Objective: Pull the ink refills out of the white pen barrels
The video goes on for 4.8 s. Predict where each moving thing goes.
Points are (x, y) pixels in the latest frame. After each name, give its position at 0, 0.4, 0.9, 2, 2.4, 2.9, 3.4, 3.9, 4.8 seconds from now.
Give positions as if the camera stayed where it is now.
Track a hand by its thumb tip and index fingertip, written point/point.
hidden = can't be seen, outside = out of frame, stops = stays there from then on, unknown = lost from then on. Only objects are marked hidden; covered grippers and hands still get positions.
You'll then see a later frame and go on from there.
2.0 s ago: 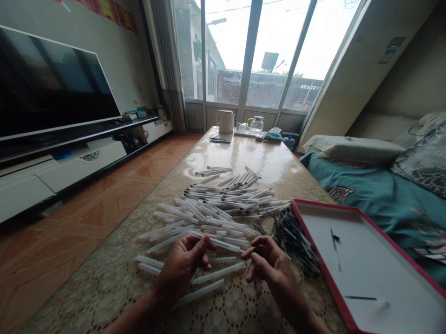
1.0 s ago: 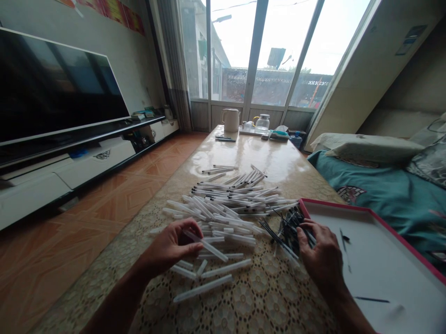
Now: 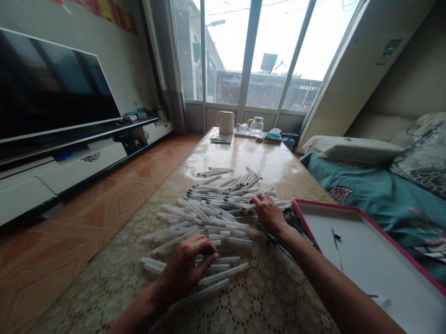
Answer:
white pen barrel: hidden (237, 197) (238, 256) (241, 282) (257, 253) (241, 266) (230, 247) stops
left hand: (215, 254)/(215, 260) (216, 254)/(218, 257) (225, 261)/(228, 261) (224, 269)/(205, 291) (204, 233)/(203, 221) (244, 272)/(244, 263) (225, 246)/(225, 244) stops
right hand: (259, 208)/(251, 206) (258, 203)/(256, 201) (263, 245)/(262, 242) (253, 277)/(262, 285) (256, 257)/(259, 268) (243, 273)/(242, 280) (259, 254)/(257, 273) (257, 253)/(255, 267) (259, 253)/(256, 269)

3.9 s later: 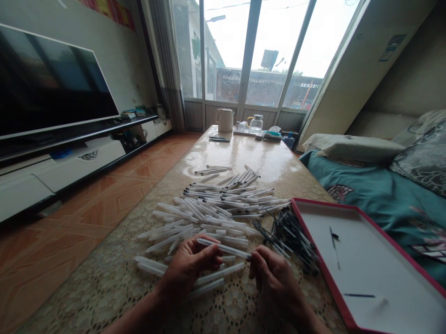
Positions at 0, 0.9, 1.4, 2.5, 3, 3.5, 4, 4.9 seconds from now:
white pen barrel: (224, 248) (225, 249) (224, 248) (225, 247) (224, 244) (193, 236) (193, 237) (205, 247)
black-tipped ink refill: hidden hidden hidden (250, 255) (251, 251) (290, 231) hidden hidden
left hand: (220, 246)/(218, 246) (221, 248)/(219, 246) (221, 248)/(219, 246) (219, 246)/(218, 245) (216, 244)/(214, 243) (192, 235)/(192, 232) (186, 237)/(189, 213) (205, 250)/(212, 239)
right hand: (252, 253)/(250, 267) (254, 253)/(251, 269) (251, 255)/(247, 261) (253, 252)/(252, 267) (255, 252)/(256, 260) (296, 234)/(300, 229) (274, 239)/(272, 230) (245, 215)/(240, 214)

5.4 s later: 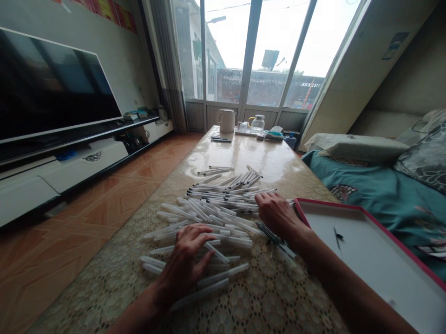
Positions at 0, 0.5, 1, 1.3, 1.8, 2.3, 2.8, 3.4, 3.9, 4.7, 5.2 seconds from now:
white pen barrel: (244, 205) (236, 267) (237, 276) (237, 277) (266, 250) (252, 250) (229, 256) (225, 248) stops
left hand: (210, 250)/(218, 242) (228, 273)/(232, 258) (232, 277)/(225, 276) (230, 277)/(223, 279) (199, 230)/(189, 252) (213, 246)/(221, 230) (227, 253)/(227, 253) (218, 242)/(215, 245) stops
right hand: (263, 206)/(257, 208) (247, 279)/(247, 282) (245, 281)/(243, 296) (244, 280)/(243, 300) (264, 257)/(269, 268) (254, 257)/(251, 265) (250, 259)/(245, 274) (252, 260)/(250, 269) (252, 257)/(251, 260) (253, 257)/(251, 262) (256, 254)/(253, 271)

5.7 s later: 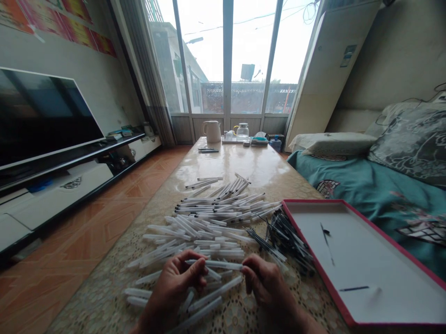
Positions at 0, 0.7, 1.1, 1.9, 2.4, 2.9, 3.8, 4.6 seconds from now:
white pen barrel: (215, 264) (218, 266) (211, 258) (189, 243) (202, 273) (207, 289) stops
white pen barrel: hidden hidden hidden hidden hidden hidden (260, 226) (225, 281)
black-tipped ink refill: hidden (243, 270) (242, 259) (263, 240) (285, 228) hidden hidden hidden
left hand: (208, 262)/(205, 263) (209, 263)/(207, 266) (201, 255)/(198, 259) (181, 244)/(177, 243) (194, 275)/(197, 272) (207, 287)/(211, 271) (208, 274)/(210, 274) (216, 282)/(218, 271)
right hand: (243, 267)/(245, 281) (244, 265)/(245, 287) (244, 261)/(247, 268) (273, 241)/(276, 249) (288, 232)/(290, 226) (251, 246)/(250, 247) (272, 222)/(274, 218) (234, 290)/(230, 292)

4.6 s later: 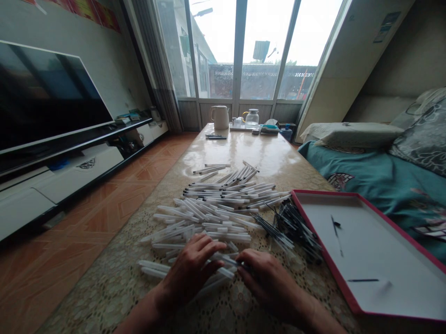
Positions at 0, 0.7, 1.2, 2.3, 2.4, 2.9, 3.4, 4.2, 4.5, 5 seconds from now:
white pen barrel: (232, 262) (236, 270) (250, 243) (226, 246) stops
left hand: (224, 261)/(225, 252) (228, 270)/(219, 280) (217, 249)/(224, 236) (218, 242)/(212, 247) stops
right hand: (241, 270)/(237, 271) (240, 278)/(250, 285) (253, 246)/(254, 256) (253, 248)/(257, 265) (252, 249)/(254, 261) (251, 249)/(252, 264) (250, 248)/(250, 251) (249, 248)/(247, 252) (250, 247)/(246, 250) (251, 245)/(247, 254)

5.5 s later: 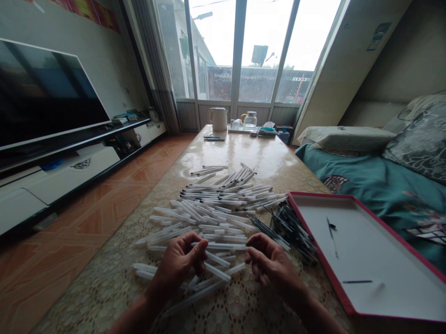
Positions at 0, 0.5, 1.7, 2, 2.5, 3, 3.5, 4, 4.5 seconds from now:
white pen barrel: (219, 246) (205, 253) (211, 258) (211, 258) (211, 258) hidden hidden hidden hidden
white pen barrel: hidden hidden hidden hidden (246, 204) (244, 240) (233, 250) (232, 255) (230, 253)
black-tipped ink refill: (248, 248) (281, 217) hidden hidden hidden hidden hidden hidden hidden
left hand: (211, 241)/(204, 251) (193, 230)/(190, 232) (202, 245)/(203, 239) (202, 242)/(203, 239) (197, 237)/(200, 230) (229, 259)/(232, 239) (227, 247)/(224, 250) (227, 250)/(217, 265) (223, 243)/(214, 263)
right hand: (248, 247)/(249, 248) (294, 220)/(294, 224) (244, 211)/(237, 212) (241, 208)/(236, 210) (258, 210)/(253, 210) (244, 244)/(240, 239) (240, 256)/(237, 256) (235, 259)/(239, 273) (234, 258)/(241, 265)

